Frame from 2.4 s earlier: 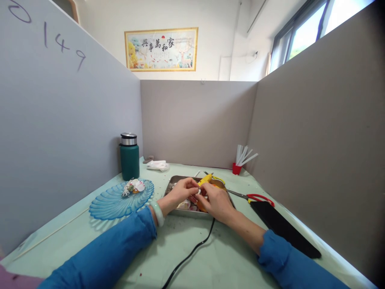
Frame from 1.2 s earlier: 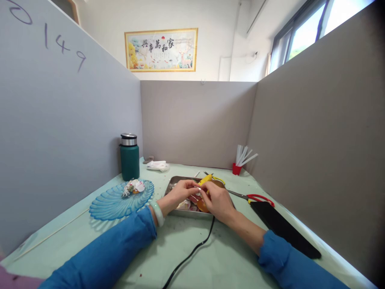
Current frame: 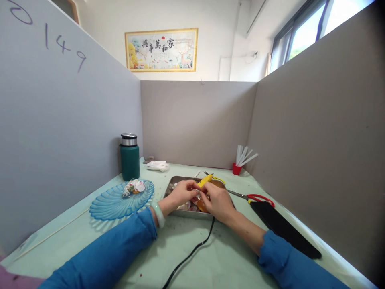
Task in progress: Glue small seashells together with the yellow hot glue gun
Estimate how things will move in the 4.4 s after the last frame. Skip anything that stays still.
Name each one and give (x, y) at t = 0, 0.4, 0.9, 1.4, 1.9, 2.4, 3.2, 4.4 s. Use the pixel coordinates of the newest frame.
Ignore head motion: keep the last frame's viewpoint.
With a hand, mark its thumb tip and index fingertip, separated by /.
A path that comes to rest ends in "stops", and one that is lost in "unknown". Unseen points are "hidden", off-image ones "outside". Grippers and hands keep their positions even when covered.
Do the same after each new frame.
right hand: (203, 192)/(204, 194) (203, 192)/(203, 194) (203, 193)/(196, 185) (201, 192)/(197, 187) (202, 191)/(204, 193) stops

